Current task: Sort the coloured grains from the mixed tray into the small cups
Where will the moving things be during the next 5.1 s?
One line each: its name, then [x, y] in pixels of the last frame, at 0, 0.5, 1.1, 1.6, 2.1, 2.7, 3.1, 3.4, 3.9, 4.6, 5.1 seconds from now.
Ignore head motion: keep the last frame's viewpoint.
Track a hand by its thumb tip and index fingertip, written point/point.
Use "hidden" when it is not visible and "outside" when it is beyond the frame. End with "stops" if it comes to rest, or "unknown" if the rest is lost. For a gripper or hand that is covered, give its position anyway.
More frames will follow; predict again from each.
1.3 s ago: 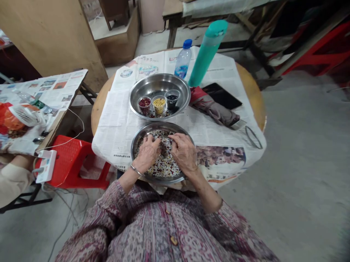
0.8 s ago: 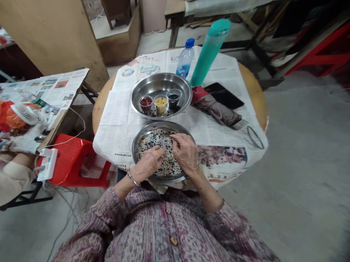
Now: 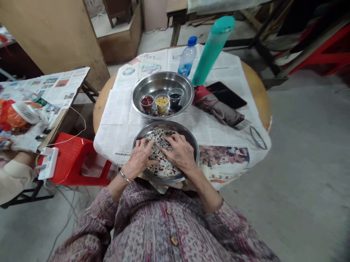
small black bean: hidden hidden hidden [163, 154] [165, 138] [173, 97] [173, 100] hidden hidden hidden hidden
left hand: [156, 159]/[155, 143] [165, 143]/[173, 142] [149, 152]/[154, 152] [153, 153]/[156, 153] [153, 153]/[155, 153] [154, 153]/[154, 155] [154, 154]/[155, 155] [154, 154]/[155, 154] [153, 153]/[155, 154] [152, 152]/[156, 152] [167, 166]/[169, 156]
right hand: [163, 146]/[163, 140] [180, 141]/[170, 135] [173, 142]/[166, 140] [166, 158]/[161, 158] [169, 141]/[164, 140] [175, 97]/[173, 97] [175, 98]/[174, 99] [177, 93]/[175, 95] [162, 158]/[162, 160] [168, 148]/[161, 145] [174, 160]/[169, 154]

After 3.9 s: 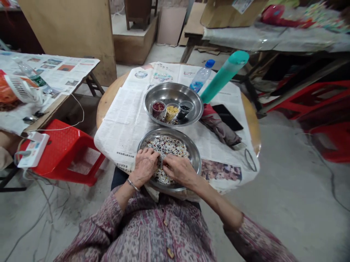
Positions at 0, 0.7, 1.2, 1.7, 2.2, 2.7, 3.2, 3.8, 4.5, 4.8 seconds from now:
left hand: [157, 157]/[158, 158] [156, 156]/[159, 157] [170, 173]/[172, 163] [169, 153]/[172, 143] [163, 146]/[169, 147] [162, 174]/[164, 163] [166, 149]/[168, 146] [177, 170]/[181, 164] [168, 174]/[171, 169] [175, 158]/[178, 158]
right hand: [166, 163]/[165, 166] [173, 155]/[165, 151] [176, 168]/[172, 160] [177, 154]/[175, 147] [182, 154]/[174, 149] [171, 167]/[169, 158] [184, 164]/[174, 154] [190, 163]/[181, 153] [185, 162]/[178, 154] [191, 163]/[182, 154]

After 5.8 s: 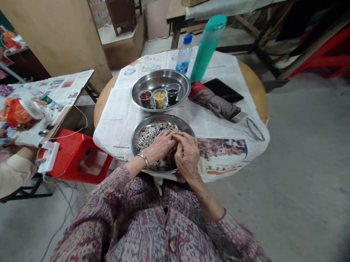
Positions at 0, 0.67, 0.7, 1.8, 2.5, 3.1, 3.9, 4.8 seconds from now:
left hand: [173, 146]/[175, 144] [157, 161]/[157, 147] [158, 160]/[159, 148] [160, 140]/[160, 133] [145, 148]/[154, 142] [147, 146]/[152, 143] [139, 147]/[143, 138] [149, 147]/[152, 145]
right hand: [180, 143]/[172, 136] [179, 143]/[171, 136] [179, 143]/[171, 136] [166, 147]/[165, 139] [166, 147]/[164, 138] [155, 141]/[152, 135] [147, 154]/[141, 148] [161, 149]/[155, 148]

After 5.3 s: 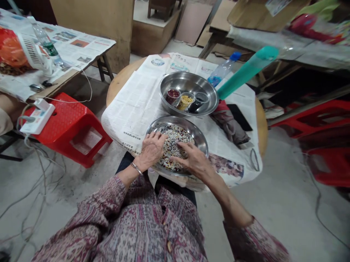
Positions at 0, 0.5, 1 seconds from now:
right hand: [173, 155]/[175, 143] [172, 138]/[167, 137] [166, 151]/[162, 147]

